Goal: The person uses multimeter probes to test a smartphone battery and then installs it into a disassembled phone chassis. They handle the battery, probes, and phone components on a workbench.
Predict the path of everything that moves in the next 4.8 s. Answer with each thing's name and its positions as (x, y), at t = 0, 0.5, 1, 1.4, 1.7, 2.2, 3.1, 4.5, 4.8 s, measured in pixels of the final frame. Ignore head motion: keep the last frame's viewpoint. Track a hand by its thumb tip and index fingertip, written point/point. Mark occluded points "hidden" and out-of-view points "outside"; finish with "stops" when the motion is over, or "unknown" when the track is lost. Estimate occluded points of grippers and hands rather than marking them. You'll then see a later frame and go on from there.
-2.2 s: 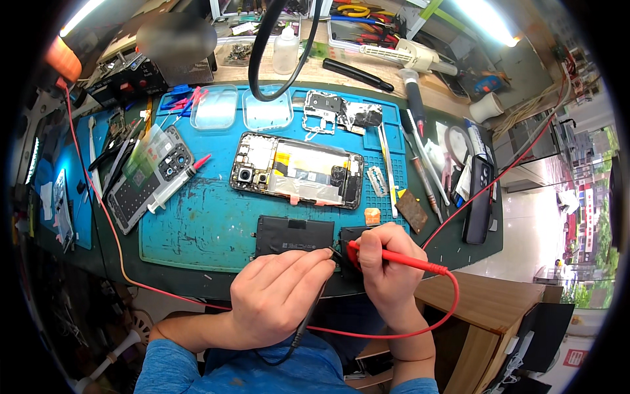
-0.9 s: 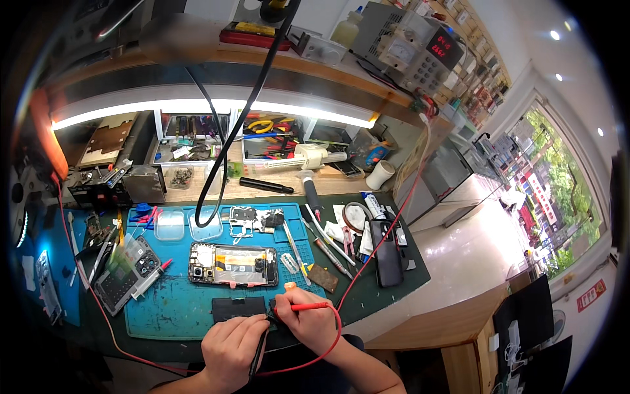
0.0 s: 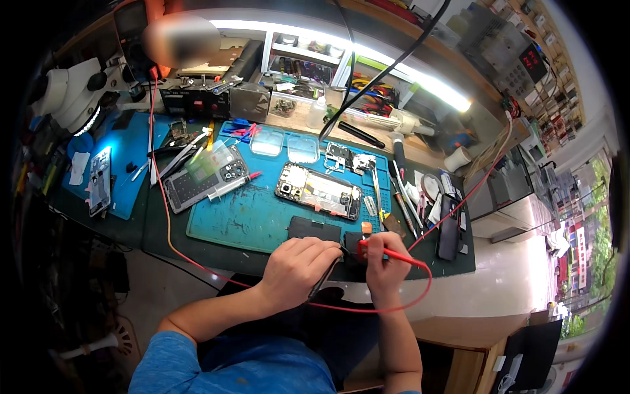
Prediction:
red multimeter probe: (392, 254) (324, 319) (332, 301) hidden hidden hidden hidden hidden hidden
black multimeter probe: (324, 278) (329, 307) (339, 308) hidden hidden hidden hidden hidden hidden
black phone battery with pink tab: (354, 243) (354, 243) (380, 224) (352, 188) (353, 172) (333, 187) (324, 188) (325, 185) (320, 184)
disassembled phone chassis: (318, 192) (318, 192) (318, 192) (315, 190) (317, 194) (313, 179) (309, 185) (315, 172) (310, 174)
left hand: (328, 266)/(336, 250) (329, 331)/(339, 326) (317, 325)/(337, 326) (284, 207)/(294, 164) (283, 205)/(296, 162) (300, 165)/(306, 161) (299, 195)/(301, 165) (308, 200)/(316, 163) (308, 192)/(311, 170)
right hand: (370, 235)/(369, 244) (373, 311)/(370, 288) (395, 214)/(387, 204) (341, 211)/(354, 166) (342, 192)/(355, 155) (334, 214)/(335, 164) (326, 216)/(326, 173) (319, 210)/(334, 163) (318, 200)/(332, 166)

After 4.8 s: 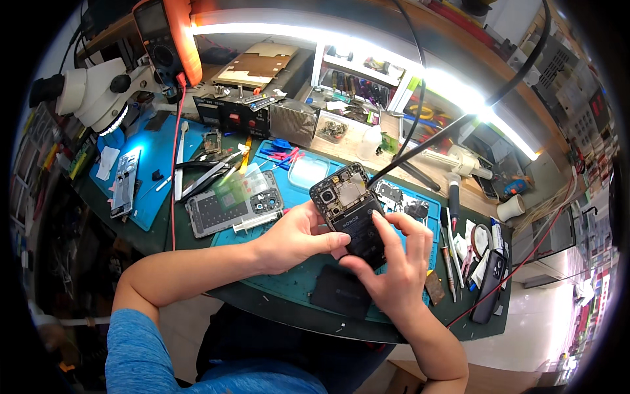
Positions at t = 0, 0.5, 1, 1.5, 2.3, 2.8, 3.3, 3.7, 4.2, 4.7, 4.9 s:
black phone battery with pink tab: (362, 234) (373, 235) (374, 234) (367, 242) (364, 249) (364, 240) (366, 241) (363, 227) (363, 233) (368, 237) (359, 229)
disassembled phone chassis: (353, 217) (365, 221) (368, 223) (358, 222) (358, 231) (356, 222) (359, 221) (352, 208) (353, 216) (358, 217) (347, 215)
left hand: (347, 240)/(355, 212) (353, 252)/(364, 233) (354, 257)/(366, 235) (352, 242)/(357, 221) (351, 228)/(357, 209) (348, 222)/(353, 205) (349, 236)/(355, 217) (345, 222)/(347, 203) (346, 230)/(350, 206) (349, 225)/(354, 204) (334, 206)/(339, 193)
right hand: (357, 250)/(379, 215) (347, 251)/(358, 238) (354, 242)/(362, 240) (389, 217)/(405, 199) (387, 221)/(387, 208) (369, 234)/(384, 207) (370, 237)/(394, 216) (350, 248)/(384, 209) (352, 246)/(383, 213) (358, 237)/(385, 200) (385, 243)/(417, 209)

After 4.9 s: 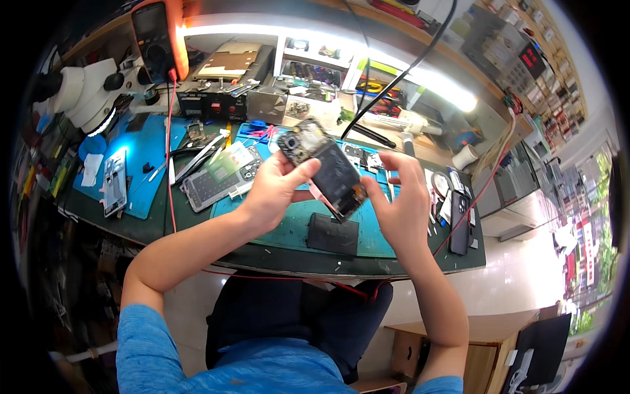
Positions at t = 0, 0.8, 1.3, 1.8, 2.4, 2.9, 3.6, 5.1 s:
black phone battery with pink tab: (335, 178) (321, 234) (324, 232) (324, 229) (340, 231) (338, 230) (333, 240) (329, 240)
disassembled phone chassis: (323, 168) (309, 231) (312, 229) (313, 228) (317, 241) (317, 241) (311, 241) (308, 241)
left hand: (312, 162)/(313, 153) (302, 238)/(303, 223) (304, 243)/(301, 225) (307, 244)/(306, 224) (292, 237)/(297, 210) (310, 219)/(315, 206) (281, 269)/(302, 224) (284, 272)/(298, 229)
right hand: (358, 185)/(378, 154) (363, 225)/(376, 208) (319, 255)/(343, 220) (331, 229)/(348, 219) (351, 224)/(340, 223) (346, 223)/(346, 206) (336, 235)/(339, 219) (332, 262)/(317, 226)

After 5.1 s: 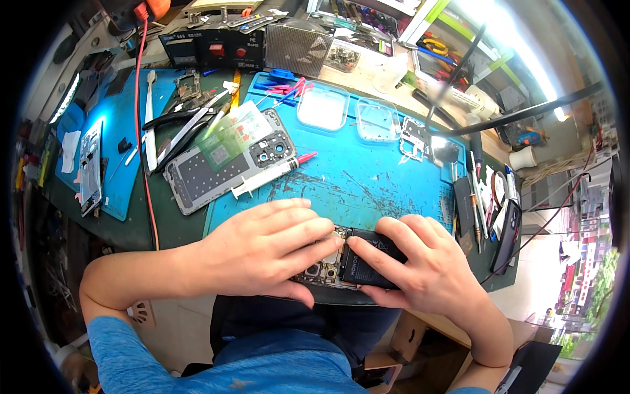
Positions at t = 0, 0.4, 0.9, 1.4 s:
black phone battery with pink tab: (374, 260) (378, 276) (375, 277) (390, 272)
left hand: (309, 295)/(334, 243) (342, 262)/(342, 256) (353, 260)/(341, 254) (349, 270)/(342, 264)
right hand: (371, 285)/(361, 242) (373, 295)/(366, 258) (391, 286)/(382, 258) (382, 296)/(387, 251)

